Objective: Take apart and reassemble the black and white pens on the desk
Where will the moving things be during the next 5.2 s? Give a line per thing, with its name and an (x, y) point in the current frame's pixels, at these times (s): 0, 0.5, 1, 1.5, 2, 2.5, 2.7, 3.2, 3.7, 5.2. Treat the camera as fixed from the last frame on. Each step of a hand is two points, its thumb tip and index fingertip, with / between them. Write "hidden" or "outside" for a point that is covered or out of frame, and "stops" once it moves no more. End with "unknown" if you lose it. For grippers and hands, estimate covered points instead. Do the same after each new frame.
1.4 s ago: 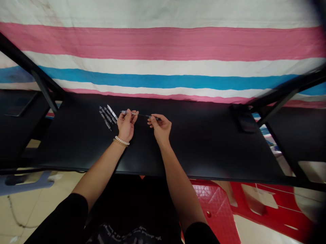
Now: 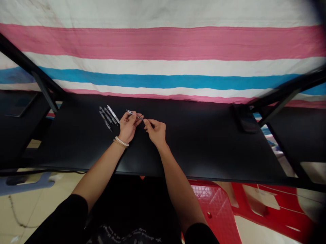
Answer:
black pen: (140, 117) (138, 117) (137, 117) (137, 117) (136, 117) (137, 116) (137, 117) (137, 117) (137, 117) (124, 125)
left hand: (136, 111)/(134, 114) (133, 109)/(130, 112) (130, 108)/(129, 112) (130, 108)/(128, 112) (130, 108)/(128, 112) (131, 109)/(129, 112) (132, 109)/(130, 112) (131, 108)/(129, 112) (132, 109)/(130, 112) (111, 108)/(115, 123)

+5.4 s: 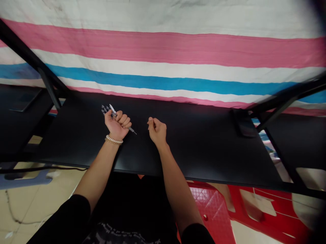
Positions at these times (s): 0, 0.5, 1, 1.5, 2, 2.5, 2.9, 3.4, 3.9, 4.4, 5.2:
white pen: (113, 110) (113, 110) (113, 110) (125, 115) (134, 119) (144, 117) (135, 109) (137, 120) (136, 122) (137, 126) (134, 126)
black pen: (125, 124) (105, 122) (105, 117) (108, 116) hidden hidden hidden hidden hidden hidden hidden
bunch of black pens: (105, 110) (105, 110) (105, 110) (117, 116) (128, 116) (141, 117) (134, 111) (136, 120) (134, 121) (134, 124) (132, 125)
left hand: (112, 107)/(115, 121) (95, 105)/(99, 115) (103, 112)/(106, 114) (108, 116)/(107, 114) (134, 124)/(124, 110) (139, 123)/(139, 120) (142, 114)/(138, 106) (145, 122)/(138, 115) (143, 120)/(137, 117) (144, 122)/(138, 121) (144, 122)/(141, 127)
right hand: (150, 117)/(148, 126) (148, 118)/(147, 127) (147, 119)/(149, 128) (144, 121)/(146, 129) (143, 121)/(145, 129) (148, 118)/(147, 126) (133, 135)/(133, 122) (137, 130)/(134, 122) (136, 132)/(133, 127) (135, 134)/(133, 130) (135, 134)/(131, 126)

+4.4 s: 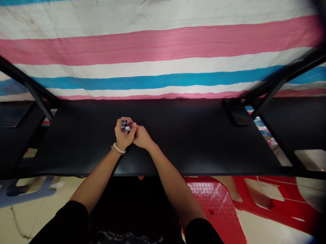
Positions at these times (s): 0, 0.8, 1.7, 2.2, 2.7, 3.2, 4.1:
white pen: (128, 128) (126, 129) (126, 123) (139, 118) (137, 118) (135, 119) (145, 116)
bunch of black pens: (125, 127) (123, 128) (122, 121) (131, 115) (130, 116) (131, 120) (134, 122)
left hand: (135, 123)/(129, 123) (135, 123)/(133, 129) (133, 118)/(132, 119) (135, 118)/(133, 118) (133, 118)/(133, 119) (132, 121)/(130, 115) (129, 122)/(131, 120)
right hand: (129, 136)/(127, 133) (129, 137)/(124, 129) (128, 137)/(130, 136) (131, 131)/(131, 130) (128, 126)/(132, 132) (133, 123)/(135, 131) (143, 121)/(146, 118)

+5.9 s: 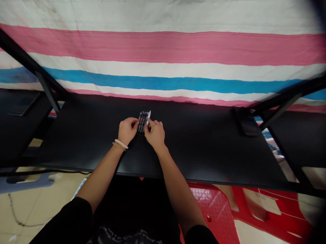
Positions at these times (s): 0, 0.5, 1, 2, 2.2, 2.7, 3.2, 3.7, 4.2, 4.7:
white pen: (148, 119) (147, 119) (147, 120) (152, 121) (155, 120) (138, 122) stops
left hand: (137, 122)/(139, 122) (137, 122)/(138, 119) (137, 121)/(138, 121) (134, 118)/(133, 118) (133, 117)/(132, 118) (142, 120)/(143, 114) (140, 124)/(138, 122) (134, 120)/(133, 118) (135, 118)/(134, 117) (136, 117)/(134, 117)
right hand: (146, 125)/(147, 119) (144, 126)/(145, 118) (144, 126)/(146, 118) (152, 125)/(152, 118) (151, 125)/(151, 120) (144, 130)/(146, 130) (144, 132)/(141, 133) (146, 130)/(143, 127) (147, 128)/(146, 125) (143, 131)/(145, 126)

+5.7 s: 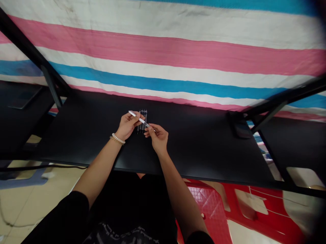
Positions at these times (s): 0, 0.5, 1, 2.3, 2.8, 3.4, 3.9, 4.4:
white pen: (142, 121) (142, 122) (141, 120) (140, 121) (140, 121) (128, 123) (126, 124) (125, 123)
left hand: (141, 115)/(139, 115) (142, 116)/(140, 115) (141, 115)/(139, 114) (141, 115)/(139, 115) (142, 115)/(140, 115) (120, 102)/(124, 119) (116, 104)/(117, 121) (114, 103)/(117, 119)
right hand: (149, 126)/(148, 125) (149, 126)/(149, 125) (148, 127)/(150, 125) (147, 128)/(146, 126) (147, 128)/(145, 128) (151, 128)/(147, 135) (149, 129)/(150, 139) (147, 129)/(146, 135)

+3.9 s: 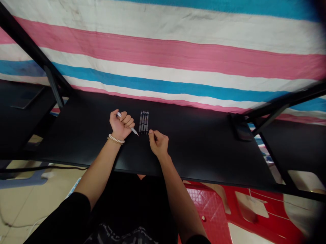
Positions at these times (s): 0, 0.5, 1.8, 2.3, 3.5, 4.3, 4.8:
white pen: (128, 125) (127, 124) (127, 112) stops
black pen: (147, 123) (147, 123) (153, 124) (153, 119) (146, 122) (145, 120) (139, 114)
left hand: (118, 105)/(119, 121) (116, 104)/(118, 120) (130, 118)/(132, 116) (137, 114)/(135, 111) (144, 116)/(142, 115) (142, 115)/(140, 114) (130, 108)/(129, 110)
right hand: (150, 130)/(151, 140) (149, 130)/(147, 136) (151, 131)/(151, 125) (155, 130)/(153, 125) (151, 129)/(151, 125) (154, 125)/(151, 124) (149, 117)/(149, 115)

